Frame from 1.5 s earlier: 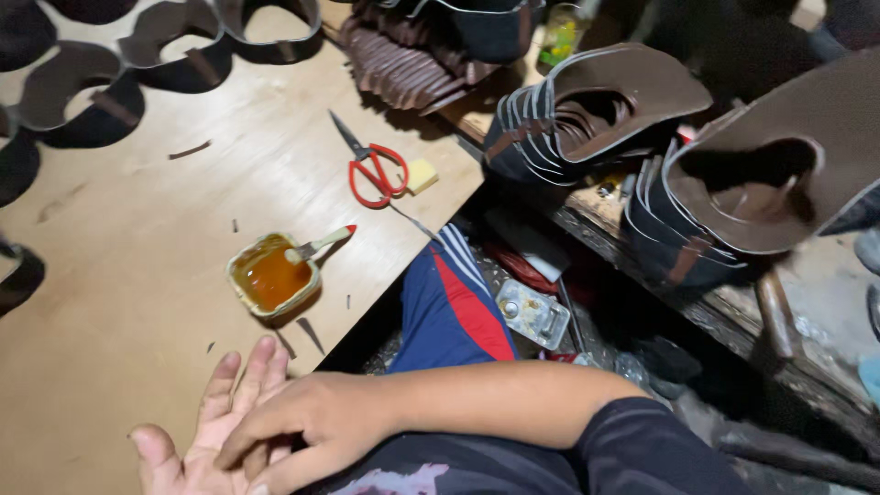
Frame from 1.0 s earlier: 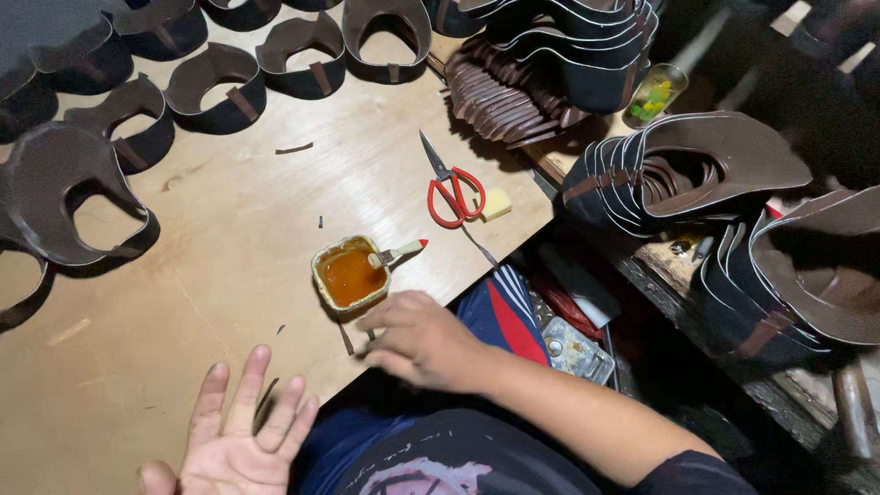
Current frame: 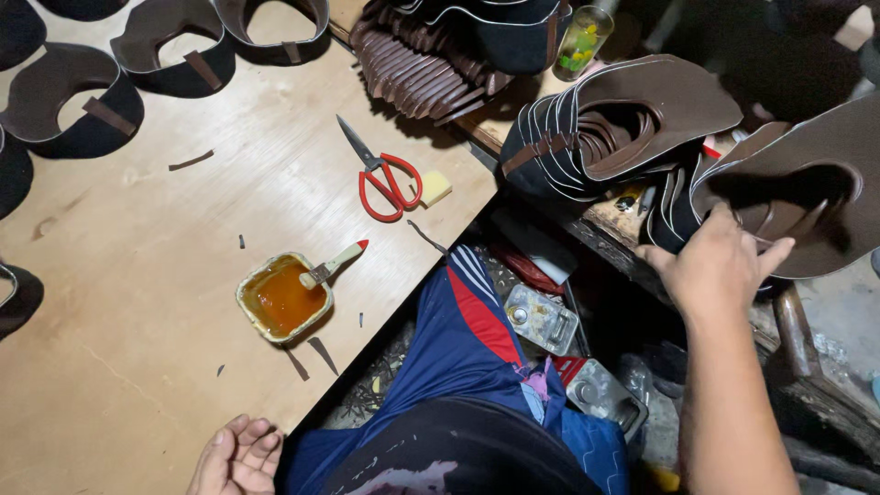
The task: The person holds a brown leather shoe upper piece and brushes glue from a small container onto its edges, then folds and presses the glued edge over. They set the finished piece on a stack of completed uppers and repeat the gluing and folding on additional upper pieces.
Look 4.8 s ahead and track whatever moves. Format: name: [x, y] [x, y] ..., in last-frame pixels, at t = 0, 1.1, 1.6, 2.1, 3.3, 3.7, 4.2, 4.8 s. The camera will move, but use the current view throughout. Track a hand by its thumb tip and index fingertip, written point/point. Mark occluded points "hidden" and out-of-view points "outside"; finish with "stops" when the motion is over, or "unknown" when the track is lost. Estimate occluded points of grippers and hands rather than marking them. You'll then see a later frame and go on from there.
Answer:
large nested stack of black shoe uppers: [773, 203] [435, 271] outside outside outside [234, 336] [765, 223] [759, 196]
left hand: [217, 419]/[244, 407] [279, 466]/[302, 385] [231, 489]/[219, 455] [240, 479]/[216, 460] outside/[234, 453] [290, 431]/[271, 373] [159, 449]/[183, 466] [149, 447]/[178, 459]
right hand: [645, 253]/[724, 205] [564, 423]/[545, 354] [306, 377]/[269, 377] [324, 380]/[292, 384] outside/[237, 421] [424, 421]/[392, 338] [638, 280]/[658, 278] [654, 207]/[700, 188]

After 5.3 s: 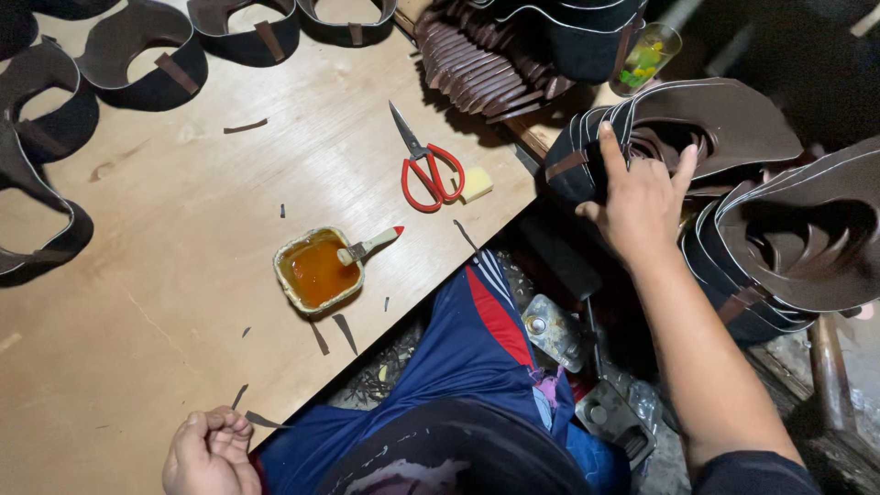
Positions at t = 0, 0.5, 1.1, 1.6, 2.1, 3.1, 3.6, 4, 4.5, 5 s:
nested stack of black shoe uppers: [667, 142] [660, 135] [789, 96] [780, 112] [681, 141] [609, 171] stops
nested stack of brown-lined black uppers: [571, 32] [571, 32] [571, 32] [571, 32] [571, 32] [571, 32] [571, 32] [508, 126] [438, 232] [421, 272]
left hand: [183, 401]/[214, 406] [184, 410]/[210, 413] [196, 402]/[227, 408] [200, 403]/[229, 409] [209, 398]/[235, 403] [214, 377]/[230, 379] [224, 396]/[236, 395] [223, 428]/[232, 424] [299, 420]/[281, 341] [371, 381]/[345, 305]
right hand: [582, 212]/[606, 127] [648, 210]/[676, 172] outside outside [616, 222]/[624, 190] [605, 239]/[619, 245] [549, 126]/[596, 54] unknown

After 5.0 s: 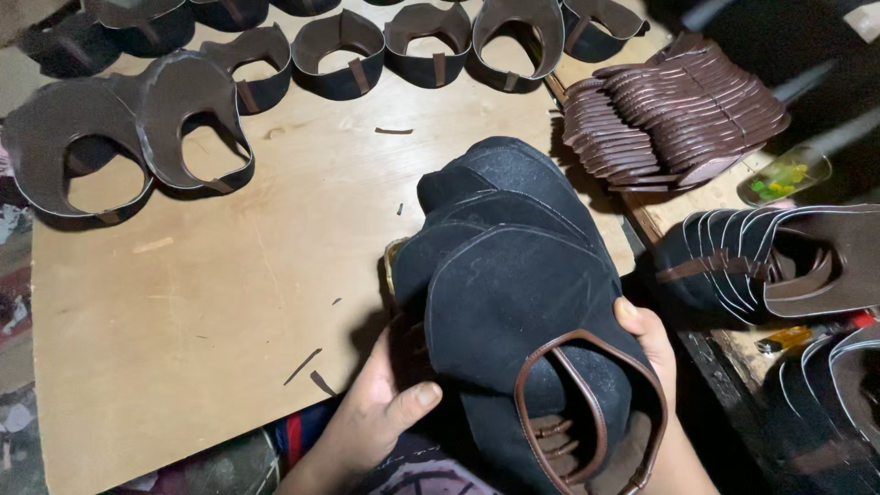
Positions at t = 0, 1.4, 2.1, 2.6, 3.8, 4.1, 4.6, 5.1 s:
nested stack of brown-lined black uppers: [523, 302] [554, 209] [576, 200] stops
single brown leather shoe upper: hidden [533, 184] [542, 259] [370, 374] [375, 398] [382, 351] [395, 320] [343, 329]
left hand: [432, 384]/[423, 309] [322, 397]/[329, 374] [359, 379]/[360, 348] [376, 360]/[377, 356] [291, 383]/[321, 360] [342, 408]/[358, 376] [286, 387]/[269, 363] [347, 434]/[343, 407]
right hand: [625, 301]/[561, 292] [569, 184]/[579, 166] [534, 263]/[531, 227] [403, 349]/[401, 341] [429, 377]/[415, 371] [446, 314]/[423, 329] [451, 249]/[427, 268] [374, 332]/[371, 332]

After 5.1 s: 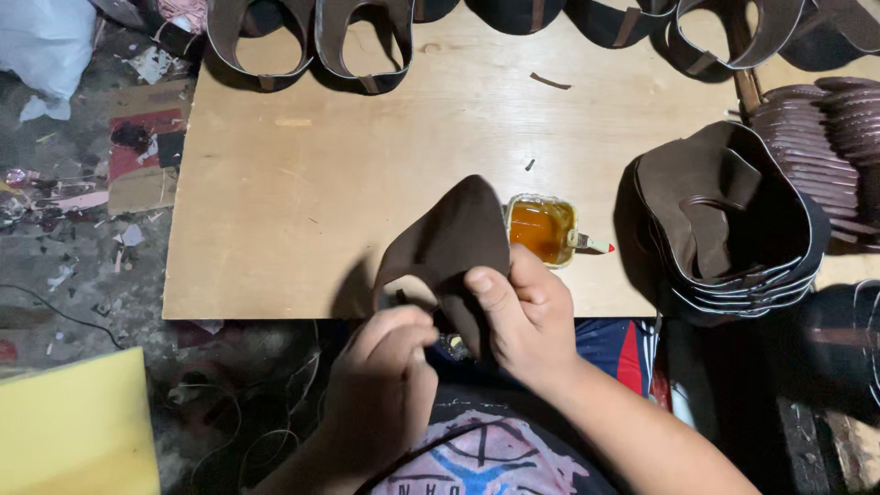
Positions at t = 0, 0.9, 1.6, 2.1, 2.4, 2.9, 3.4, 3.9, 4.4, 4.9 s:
single brown leather shoe upper: [447, 261] [367, 270] [376, 300] [406, 302] [416, 299] [462, 295] [465, 298] [465, 315] [454, 319] [445, 326]
glue brush with red-tipped handle: [591, 243] [587, 242] [600, 236] [558, 220] [581, 237] [610, 279] [595, 292] [600, 290] [573, 315] [579, 331]
left hand: [418, 359]/[425, 333] [357, 319]/[366, 286] [388, 309]/[396, 317] [416, 317]/[431, 304] [420, 305]/[432, 274] [470, 317]/[485, 280] [470, 313]/[486, 276] [479, 320]/[492, 296] [467, 310]/[481, 281] [462, 343]/[469, 309]
right hand: [479, 274]/[469, 274] [621, 223]/[589, 249] [600, 229]/[590, 238] [544, 229]/[552, 218] [574, 247]/[572, 232] [579, 289]/[585, 272] [557, 300]/[564, 284] [555, 294]/[565, 276] [531, 318]/[535, 305] [540, 343]/[544, 327]

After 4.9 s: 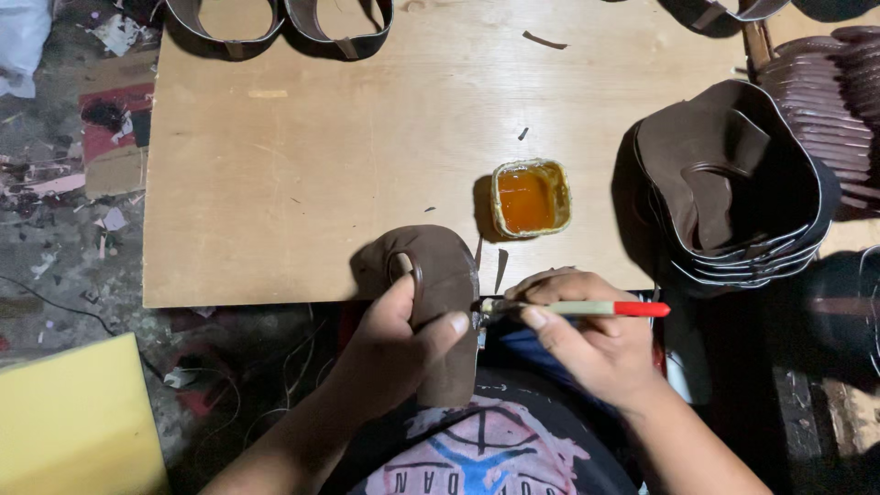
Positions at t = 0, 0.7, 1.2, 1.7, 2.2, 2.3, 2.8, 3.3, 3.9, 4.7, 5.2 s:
single brown leather shoe upper: [437, 305] [437, 290] [427, 277] [412, 249] [396, 243] [416, 249] [448, 253] [436, 245] [424, 245] [399, 262] [407, 276]
glue brush with red-tipped handle: [575, 308] [568, 300] [562, 312] [561, 191] [581, 220] [597, 232] [565, 254] [555, 293] [571, 302] [589, 208] [583, 209]
left hand: [455, 323]/[462, 288] [460, 306]/[465, 272] [447, 286]/[441, 232] [424, 314]/[427, 240] [424, 295]/[401, 235] [434, 292]/[417, 227] [461, 299]/[451, 236] [455, 288]/[445, 232] [450, 299]/[443, 233] [410, 266]/[428, 259] [419, 273]/[431, 237]
right hand: [535, 321]/[539, 304] [523, 296]/[527, 286] [516, 315]/[521, 304] [545, 208]/[548, 198] [567, 220]/[564, 219] [568, 241]/[562, 232] [529, 273]/[531, 256] [516, 305]/[521, 288] [527, 308]/[529, 295] [560, 219]/[561, 203] [563, 213]/[569, 201]

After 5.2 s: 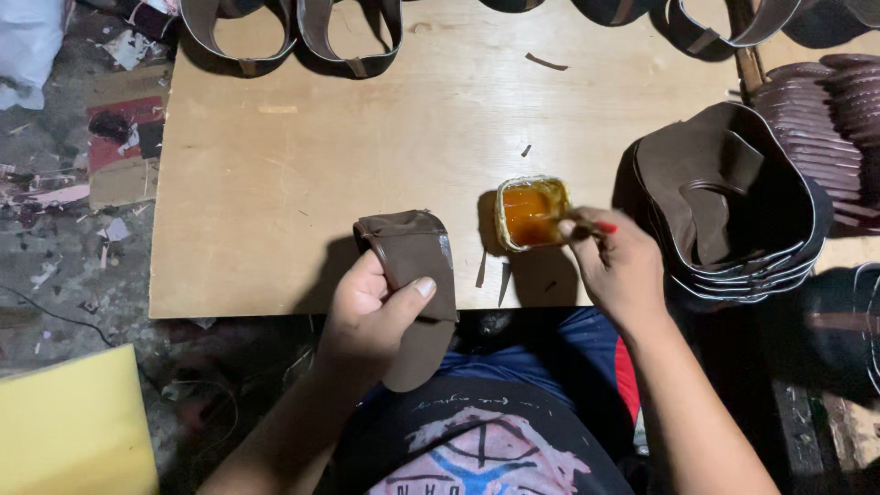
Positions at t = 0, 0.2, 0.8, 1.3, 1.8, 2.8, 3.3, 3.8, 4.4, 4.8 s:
single brown leather shoe upper: [413, 289] [433, 293] [442, 271] [435, 285] [442, 273] [452, 302] [445, 291] [452, 284] [452, 298] [444, 294]
glue brush with red-tipped handle: [584, 224] [608, 260] [588, 283] [588, 316] [584, 285] [577, 286] [569, 319] [601, 267] [577, 298] [581, 314]
left hand: [424, 286]/[437, 250] [447, 290]/[463, 259] [465, 292]/[479, 262] [456, 285]/[463, 227] [467, 304]/[484, 246] [467, 300]/[465, 232] [455, 280]/[453, 219] [472, 317]/[463, 223] [467, 301]/[471, 253] [453, 286]/[462, 282]
right hand: [565, 228]/[570, 216] [572, 268]/[569, 248] [541, 286]/[539, 272] [538, 309]/[541, 299] [538, 286]/[539, 273] [534, 285]/[536, 269] [530, 315]/[530, 305] [566, 265]/[563, 239] [542, 297]/[541, 276] [537, 313]/[534, 303]

